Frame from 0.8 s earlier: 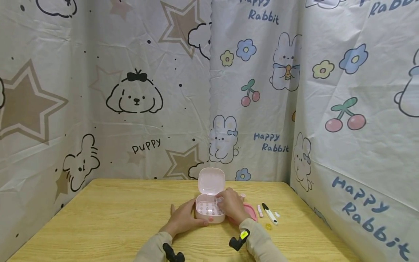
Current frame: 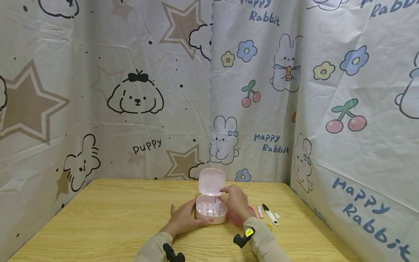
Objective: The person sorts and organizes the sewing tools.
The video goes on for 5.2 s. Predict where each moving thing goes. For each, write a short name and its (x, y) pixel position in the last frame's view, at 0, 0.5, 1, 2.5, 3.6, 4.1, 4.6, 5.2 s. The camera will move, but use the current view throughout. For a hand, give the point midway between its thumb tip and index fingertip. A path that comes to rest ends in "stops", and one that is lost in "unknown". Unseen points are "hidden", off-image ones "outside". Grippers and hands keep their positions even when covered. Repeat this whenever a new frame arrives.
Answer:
orange thread spool: hidden hidden hidden (245, 198) (245, 197) (246, 196) (244, 193) (241, 191)
right hand: (218, 193) (227, 183) (237, 183) (242, 195) (242, 194) (243, 193) (241, 191) (238, 189)

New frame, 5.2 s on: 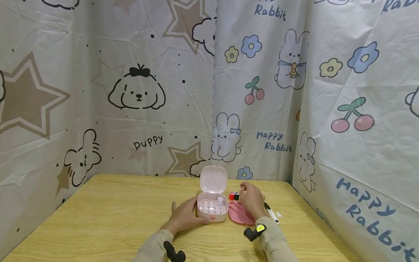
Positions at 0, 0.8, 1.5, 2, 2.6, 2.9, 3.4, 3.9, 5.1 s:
orange thread spool: (242, 189) (236, 186) (227, 186) (220, 189) (216, 195) (215, 198) stops
right hand: (239, 187) (233, 184) (225, 184) (218, 188) (214, 193) (214, 195) stops

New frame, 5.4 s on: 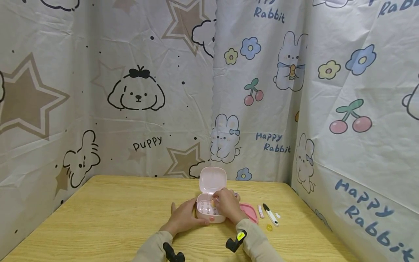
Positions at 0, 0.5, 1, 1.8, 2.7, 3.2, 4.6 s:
right hand: (213, 199) (214, 192) (216, 190) (225, 184) (235, 185) (236, 191) (235, 195)

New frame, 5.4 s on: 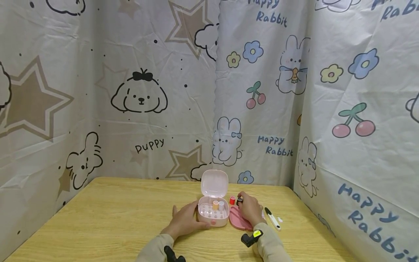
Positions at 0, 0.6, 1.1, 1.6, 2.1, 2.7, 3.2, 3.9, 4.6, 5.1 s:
black thread spool: (240, 200) (241, 199) (240, 194) (238, 193) (238, 193) (234, 190) (230, 189) (220, 193) (214, 197) (212, 199)
right hand: (237, 198) (238, 196) (237, 192) (236, 190) (235, 189) (231, 188) (227, 188) (217, 192) (212, 195) (210, 197)

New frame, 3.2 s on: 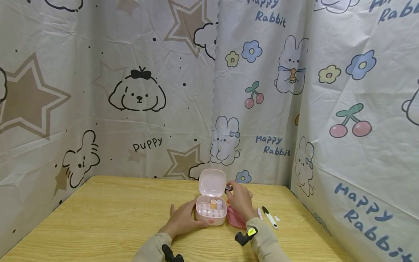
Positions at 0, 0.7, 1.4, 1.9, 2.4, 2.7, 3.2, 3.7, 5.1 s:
black thread spool: (228, 188) (218, 192) (212, 196) (210, 198) (209, 200) (209, 201) stops
right hand: (225, 187) (215, 191) (210, 194) (208, 196) (207, 197) (207, 198) (207, 200) (207, 200) (233, 182)

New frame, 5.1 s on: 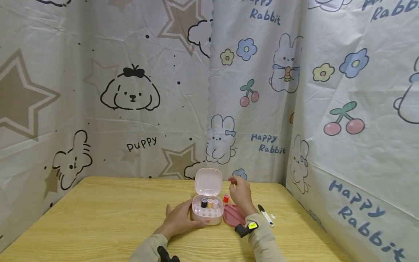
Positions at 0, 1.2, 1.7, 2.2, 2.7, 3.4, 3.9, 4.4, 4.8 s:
red thread spool: (226, 199) (225, 198) (226, 199) (227, 199) (227, 198) (228, 195) (228, 194) (229, 192) (230, 191)
right hand: (228, 181) (225, 195) (224, 195) (225, 195) (225, 195) (226, 193) (226, 191) stops

